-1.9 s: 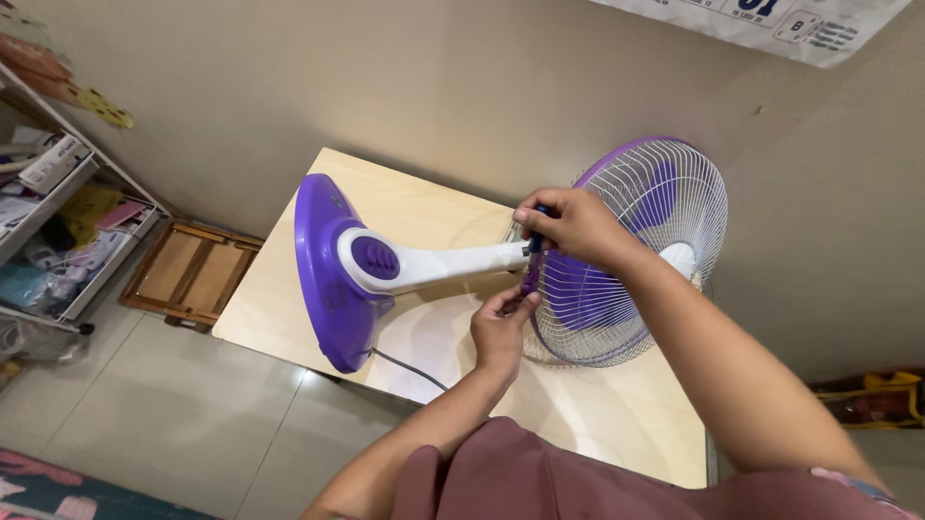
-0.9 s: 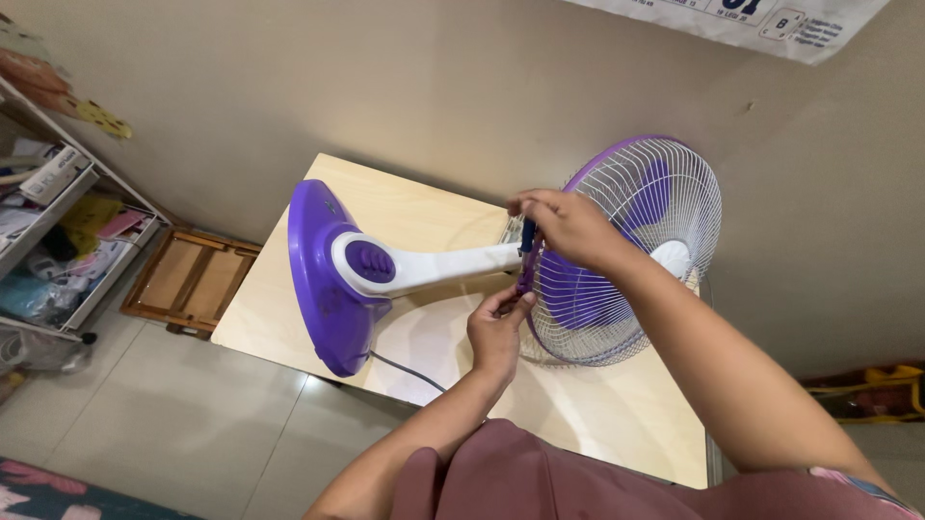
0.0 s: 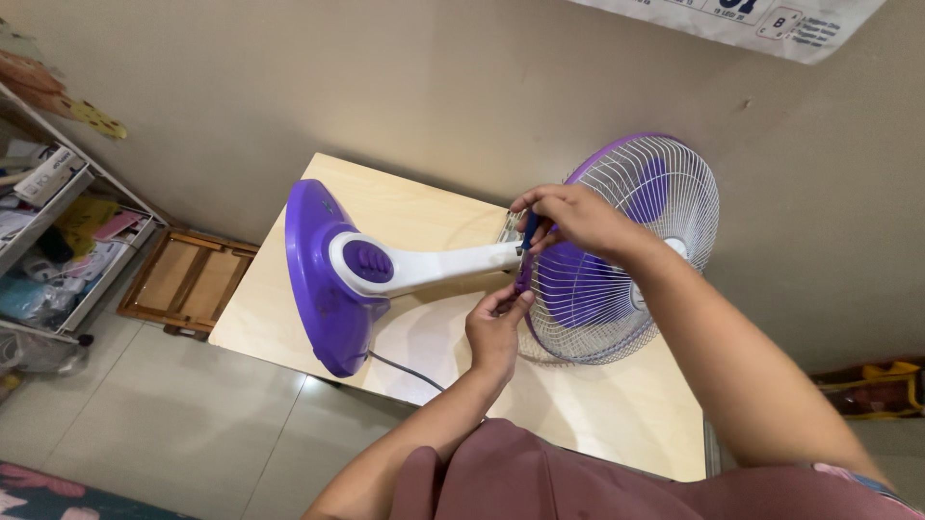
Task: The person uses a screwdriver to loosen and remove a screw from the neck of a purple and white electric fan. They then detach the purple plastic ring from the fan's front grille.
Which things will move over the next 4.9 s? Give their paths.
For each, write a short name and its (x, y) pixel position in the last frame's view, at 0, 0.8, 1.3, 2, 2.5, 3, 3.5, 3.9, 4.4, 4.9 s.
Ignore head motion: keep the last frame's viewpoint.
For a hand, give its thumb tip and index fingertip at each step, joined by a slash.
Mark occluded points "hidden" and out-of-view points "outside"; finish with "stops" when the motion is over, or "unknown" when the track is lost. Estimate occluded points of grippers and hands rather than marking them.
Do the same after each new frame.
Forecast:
right hand: (537, 203)/(513, 211) (536, 205)/(518, 214) (514, 211)/(545, 222) (516, 220)/(525, 213) (506, 216)/(511, 210) (517, 215)/(551, 223) (514, 219)/(524, 219) (544, 227)/(534, 226) (497, 206)/(535, 215) (525, 226)/(519, 229)

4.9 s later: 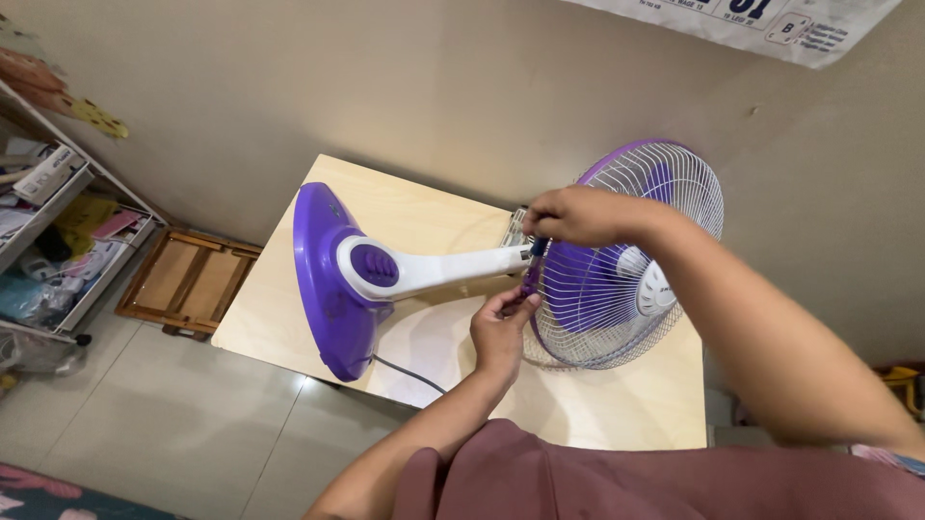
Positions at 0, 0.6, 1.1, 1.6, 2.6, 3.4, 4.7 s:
left hand: (536, 298)/(529, 288) (538, 301)/(515, 272) (540, 298)/(517, 268) (539, 297)/(525, 274) stops
right hand: (531, 229)/(524, 231) (511, 211)/(547, 225) (501, 227)/(553, 220) (506, 229)/(531, 218) (527, 224)/(542, 214) (516, 216)/(547, 216) (545, 235)/(534, 227)

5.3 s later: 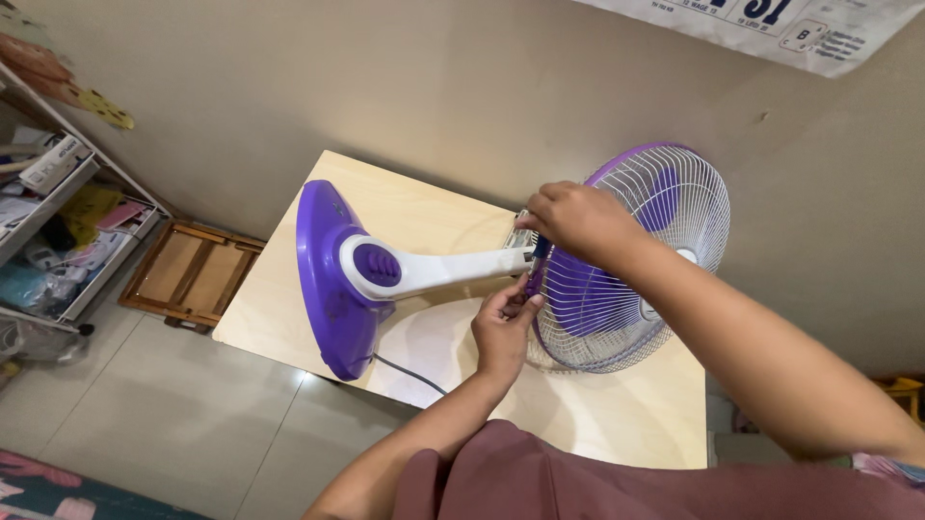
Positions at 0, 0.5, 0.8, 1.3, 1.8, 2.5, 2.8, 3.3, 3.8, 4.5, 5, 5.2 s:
right hand: (516, 225)/(542, 219) (530, 215)/(554, 222) (515, 213)/(553, 218) (542, 222)/(538, 213) (512, 226)/(545, 220) (518, 222)/(568, 236) (512, 228)/(525, 221) (539, 219)/(558, 222) (519, 227)/(533, 221) (524, 224)/(561, 230) (541, 228)/(527, 201) (543, 224)/(548, 222)

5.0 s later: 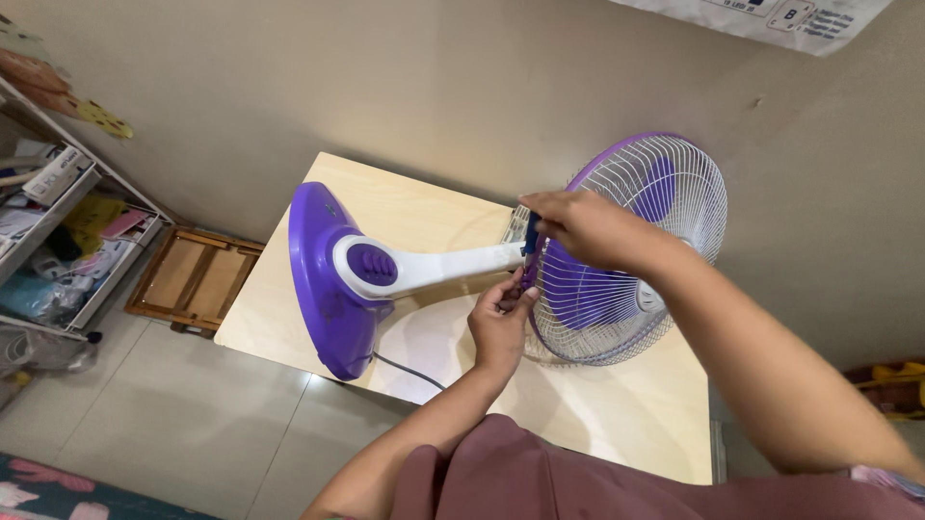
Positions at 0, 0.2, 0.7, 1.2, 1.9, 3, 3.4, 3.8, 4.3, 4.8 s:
left hand: (537, 290)/(523, 270) (535, 290)/(521, 270) (535, 292)/(519, 269) (537, 291)/(505, 278) (538, 290)/(524, 277) (541, 280)/(526, 268) stops
right hand: (534, 225)/(519, 199) (537, 221)/(542, 219) (514, 215)/(523, 210) (537, 218)/(534, 209) (516, 208)/(546, 218) (550, 222)/(531, 216) (547, 225)/(533, 219) (542, 225)/(526, 224) (547, 229)/(531, 224) (543, 236)/(529, 228)

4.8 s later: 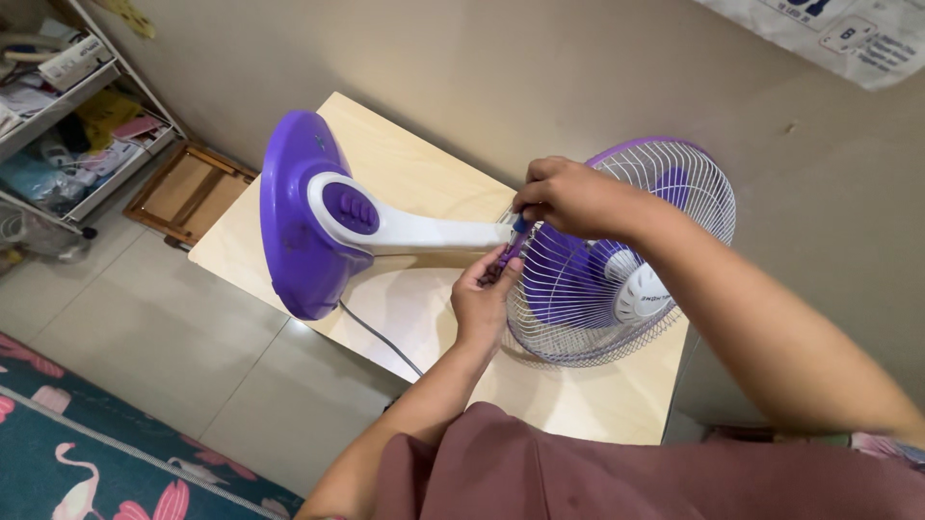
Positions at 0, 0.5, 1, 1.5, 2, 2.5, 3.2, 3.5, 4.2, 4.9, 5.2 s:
right hand: (529, 219)/(517, 208) (529, 219)/(517, 215) (548, 210)/(520, 192) (534, 203)/(528, 198) (533, 218)/(526, 210) (520, 209)/(526, 208) (531, 213)/(522, 208) stops

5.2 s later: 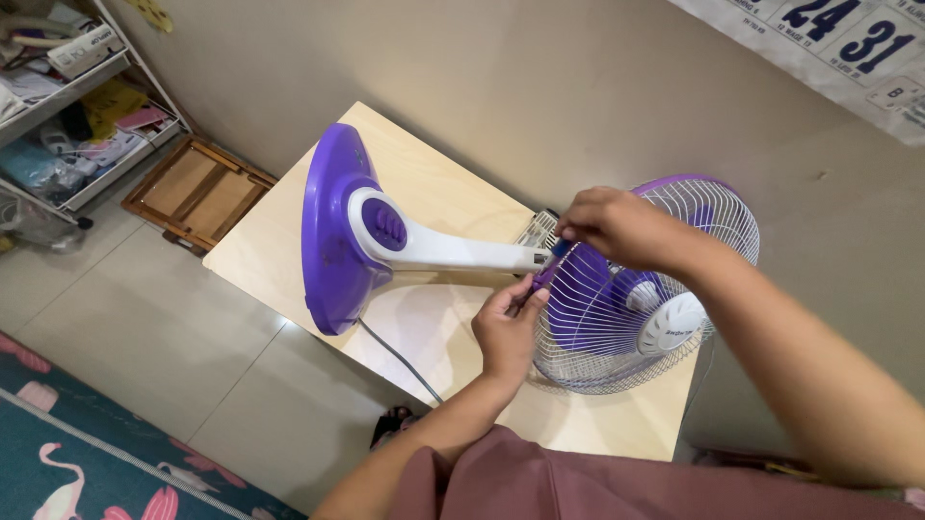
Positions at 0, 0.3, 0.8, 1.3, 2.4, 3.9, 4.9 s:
right hand: (568, 236)/(562, 229) (569, 249)/(556, 234) (568, 247)/(556, 233) (565, 247)/(555, 237) (572, 249)/(558, 236) (568, 252)/(554, 241) (560, 251)/(566, 247)

